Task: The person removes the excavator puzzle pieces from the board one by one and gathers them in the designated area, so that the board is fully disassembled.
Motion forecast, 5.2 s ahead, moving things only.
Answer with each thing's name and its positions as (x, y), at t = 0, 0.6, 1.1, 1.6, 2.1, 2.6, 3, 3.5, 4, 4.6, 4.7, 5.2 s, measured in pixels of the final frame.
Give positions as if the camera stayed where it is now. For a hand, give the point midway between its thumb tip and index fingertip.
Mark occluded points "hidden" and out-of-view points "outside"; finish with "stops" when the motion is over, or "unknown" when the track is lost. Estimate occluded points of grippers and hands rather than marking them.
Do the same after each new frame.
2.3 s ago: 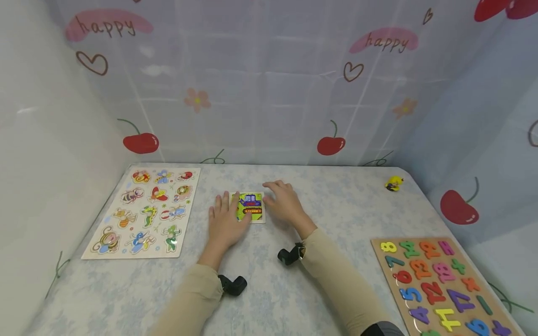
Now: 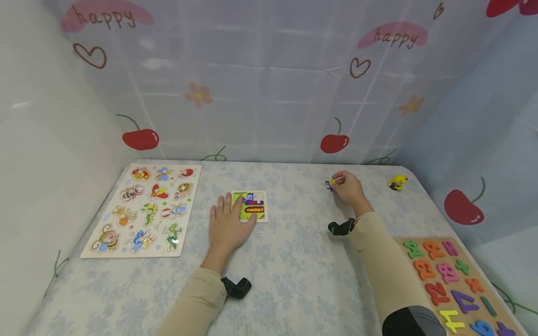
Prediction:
excavator cab puzzle piece: (249, 196) (249, 196) (249, 196) (249, 196) (248, 195) (247, 194) (257, 187) (296, 179) (306, 181) stops
right hand: (334, 182) (334, 184) (300, 177) (256, 191) (252, 196) (252, 193) (263, 187) (302, 180) (312, 180) (313, 182) (313, 183) (295, 180)

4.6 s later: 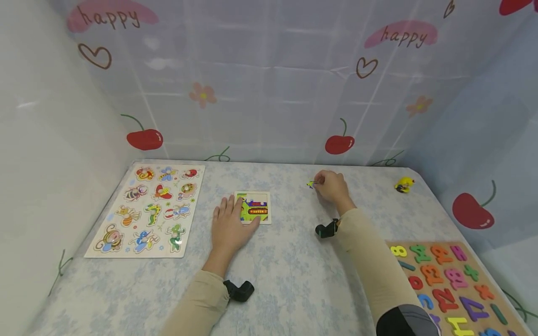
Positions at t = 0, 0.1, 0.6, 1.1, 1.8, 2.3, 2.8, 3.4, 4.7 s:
green corner puzzle piece with excavator arm: (242, 196) (242, 196) (242, 196) (242, 196) (242, 196) (241, 198) (240, 198) (242, 197) (289, 179)
left hand: (252, 207) (251, 207) (245, 205) (239, 206) (239, 207) unknown
right hand: (318, 183) (317, 184) (299, 181) (262, 192) (246, 198) (246, 201) (246, 201) (242, 197) (290, 179)

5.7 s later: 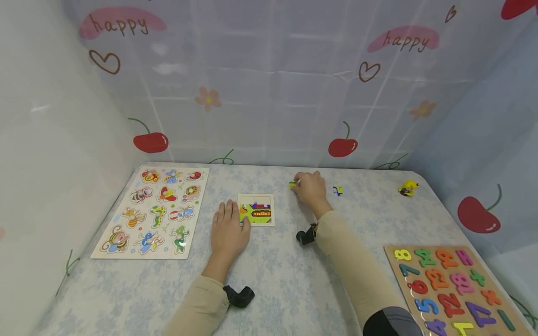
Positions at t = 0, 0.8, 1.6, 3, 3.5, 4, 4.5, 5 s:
purple and red edge puzzle piece: (266, 210) (266, 210) (266, 209) (265, 205) (281, 204) (325, 204) (340, 205) (341, 206)
right hand: (296, 185) (273, 200) (269, 208) (269, 203) (287, 202) (330, 203) (344, 205) (347, 204)

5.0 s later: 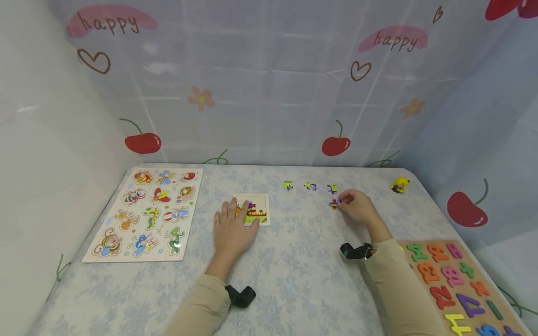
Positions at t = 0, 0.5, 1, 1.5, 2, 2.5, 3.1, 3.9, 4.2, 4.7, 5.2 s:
purple and red four-sided interlocking puzzle piece: (251, 209) (251, 209) (251, 209) (251, 209) (251, 209) (251, 208) (251, 203) (299, 203) (310, 202) stops
right hand: (341, 202) (339, 202) (320, 195) (280, 199) (254, 204) (252, 205) (253, 200) (300, 199) (312, 198) stops

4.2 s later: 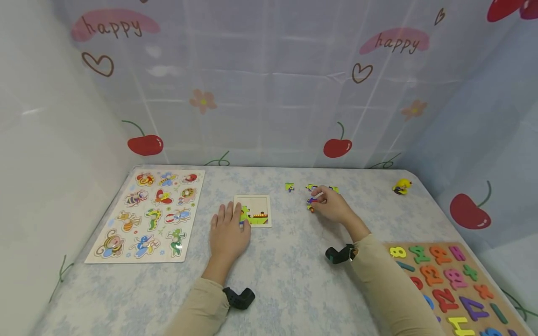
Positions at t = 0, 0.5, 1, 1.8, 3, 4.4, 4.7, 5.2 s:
right hand: (314, 200) (315, 200) (315, 201) (307, 198) (249, 208) stops

